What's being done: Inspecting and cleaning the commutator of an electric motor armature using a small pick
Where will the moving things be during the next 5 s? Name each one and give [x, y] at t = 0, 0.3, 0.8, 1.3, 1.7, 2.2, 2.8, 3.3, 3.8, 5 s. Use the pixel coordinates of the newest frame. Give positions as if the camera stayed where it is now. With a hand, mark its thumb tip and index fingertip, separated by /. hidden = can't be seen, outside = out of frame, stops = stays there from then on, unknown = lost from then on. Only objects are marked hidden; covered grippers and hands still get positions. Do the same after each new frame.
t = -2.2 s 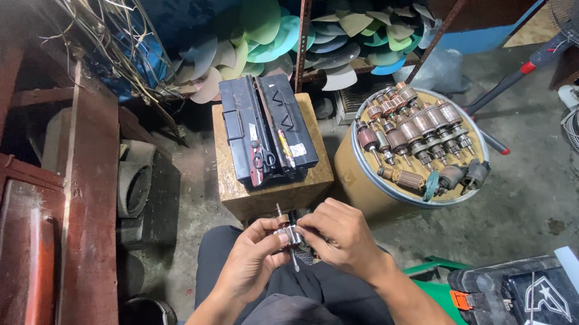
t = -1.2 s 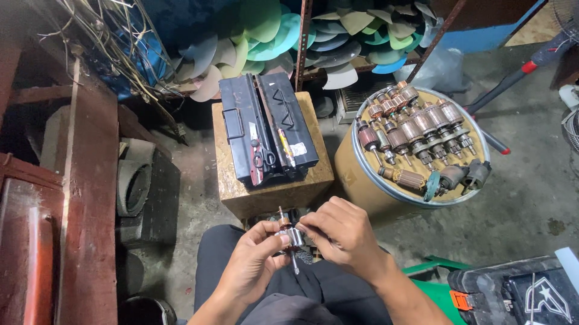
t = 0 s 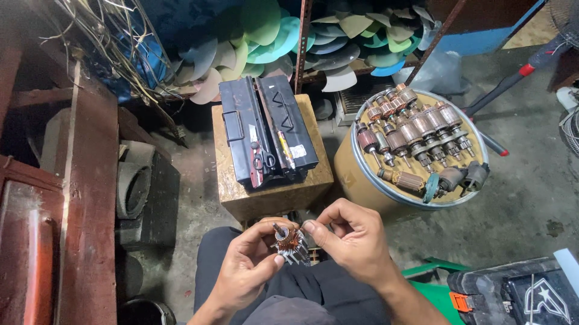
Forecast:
small motor armature with copper windings and white slot liners: [289, 244] [288, 245] [283, 244] [278, 228] [280, 225] [286, 231] [287, 236] [289, 240] [288, 242] [276, 233]
thin copper wire: [301, 227] [302, 228] [301, 235] [297, 238] [297, 242] hidden hidden hidden [297, 230] [298, 235]
left hand: [282, 258]/[288, 231] [281, 256]/[286, 232] [270, 251]/[280, 226] [266, 236]/[281, 213] [268, 231]/[276, 211] [282, 229]/[281, 224] [286, 235]/[280, 231] [289, 246]/[288, 225] [284, 253]/[286, 227] [267, 242]/[277, 216]
right hand: [308, 225]/[321, 232] [310, 225]/[321, 233] [307, 234]/[315, 241] [305, 247]/[299, 238] [302, 248]/[298, 245] [304, 245]/[295, 236] [301, 228]/[303, 227] [298, 226]/[318, 227] [302, 226]/[329, 234] [304, 236]/[303, 232]

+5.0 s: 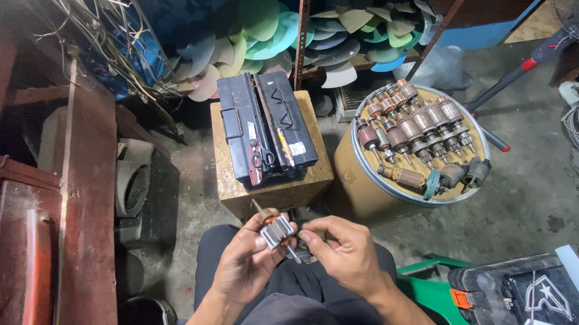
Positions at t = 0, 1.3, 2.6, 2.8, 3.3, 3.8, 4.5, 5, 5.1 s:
small motor armature with copper windings and white slot liners: [276, 232] [286, 235] [287, 241] [289, 242] [286, 245] [284, 245] [279, 224] stops
left hand: [267, 241]/[276, 215] [283, 232]/[273, 233] [287, 253]/[286, 227] [284, 253]/[286, 224] [279, 257]/[283, 229] [272, 255]/[276, 228] [266, 233]/[279, 213] stops
right hand: [304, 236]/[302, 232] [293, 236]/[303, 235] [295, 232]/[340, 231] [299, 226]/[340, 235] [305, 224]/[334, 240] [305, 230]/[333, 246] [301, 242]/[323, 257] stops

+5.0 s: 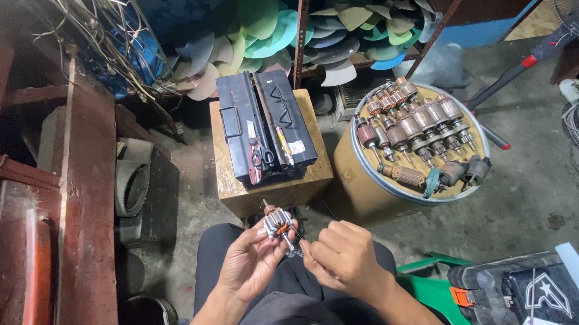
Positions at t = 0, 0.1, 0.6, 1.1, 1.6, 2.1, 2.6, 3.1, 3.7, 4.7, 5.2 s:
small motor armature with copper windings and white slot liners: [278, 222] [279, 221] [284, 230] [283, 233] [286, 233] [286, 234] [289, 238] [289, 228] [289, 239] [274, 226] [277, 219]
left hand: [266, 233]/[275, 212] [267, 231]/[275, 211] [277, 228]/[279, 227] [282, 232]/[272, 234] [285, 233]/[276, 233] [285, 233]/[275, 234] [288, 239]/[285, 229] [289, 238]/[285, 205] [281, 253]/[283, 224] [266, 236]/[274, 209] [267, 231]/[274, 208]
right hand: [301, 243]/[324, 257] [301, 244]/[320, 256] [293, 240]/[314, 247] [295, 233]/[307, 234] [299, 231]/[307, 229] [301, 231]/[309, 229] [298, 227]/[306, 228] [297, 215]/[314, 212] [304, 222]/[321, 231] [305, 233]/[303, 226] [300, 243]/[294, 237]

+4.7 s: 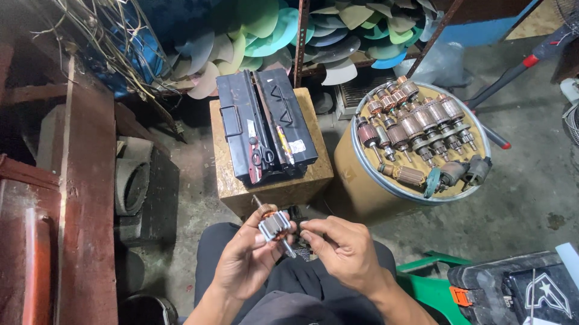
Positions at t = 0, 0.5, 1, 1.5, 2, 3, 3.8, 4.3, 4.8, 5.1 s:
small motor armature with copper windings and white slot liners: [274, 227] [277, 220] [284, 229] [286, 232] [288, 234] [289, 240] [285, 244] [279, 239] [278, 225] [279, 223]
left hand: [266, 237]/[274, 210] [267, 232]/[275, 208] [282, 232]/[278, 223] [286, 235]/[279, 228] [287, 239]/[280, 230] [286, 252]/[287, 226] [279, 258]/[279, 230] [272, 250]/[275, 224] [270, 238]/[280, 211] [269, 234]/[276, 211]
right hand: [306, 234]/[303, 228] [300, 244]/[295, 239] [297, 244]/[291, 234] [297, 224]/[300, 225] [298, 224]/[304, 224] [306, 223]/[317, 228] [306, 224]/[317, 234] [307, 236]/[315, 244] [304, 245]/[298, 236] [303, 246]/[296, 239]

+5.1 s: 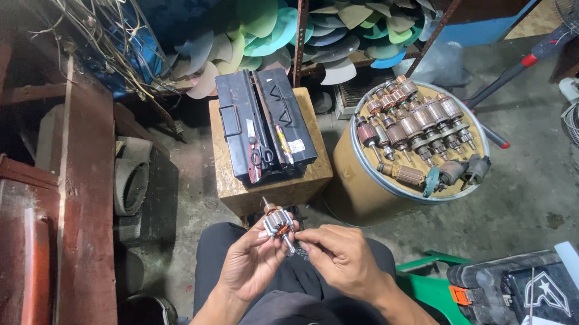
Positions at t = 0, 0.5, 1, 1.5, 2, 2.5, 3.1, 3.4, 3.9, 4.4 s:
small motor armature with copper windings and white slot liners: [279, 222] [282, 222] [284, 228] [286, 231] [285, 235] [288, 240] [287, 244] [284, 244] [276, 225] [278, 222]
left hand: [268, 234]/[276, 210] [276, 225]/[279, 212] [283, 230]/[277, 225] [285, 235]/[279, 226] [288, 248]/[284, 220] [284, 255]/[285, 229] [282, 258]/[280, 235] [279, 258]/[280, 232] [268, 238]/[274, 210] [267, 233]/[273, 210]
right hand: [303, 245]/[296, 238] [299, 244]/[296, 242] [298, 230]/[298, 228] [296, 224]/[299, 223] [295, 223]/[329, 227] [303, 225]/[327, 233] [305, 224]/[325, 236] [302, 228]/[323, 240] [300, 233]/[317, 248] [301, 239]/[318, 251]

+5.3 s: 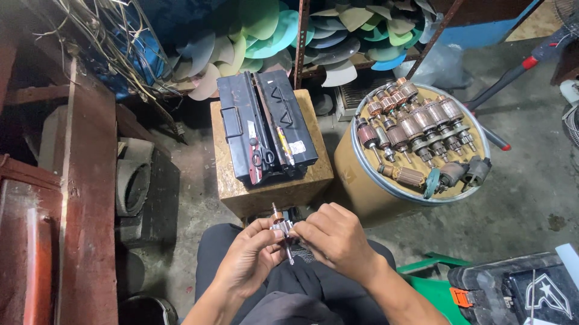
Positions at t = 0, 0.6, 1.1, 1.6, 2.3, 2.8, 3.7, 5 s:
small motor armature with copper windings and white slot liners: [281, 229] [285, 231] [286, 233] [287, 234] [290, 234] [290, 234] [291, 238] [278, 233]
left hand: [282, 233]/[278, 226] [284, 235]/[279, 227] [285, 236]/[280, 228] [286, 236]/[278, 230] [290, 236]/[283, 233] [290, 238]/[285, 233] [288, 250]/[286, 225] [270, 245]/[279, 217]
right hand: [298, 235]/[298, 229] [300, 227]/[302, 224] [301, 225]/[306, 223] [301, 224]/[306, 222] [301, 218]/[306, 216] [304, 217]/[307, 215] [305, 218]/[320, 227] [304, 237]/[298, 230]

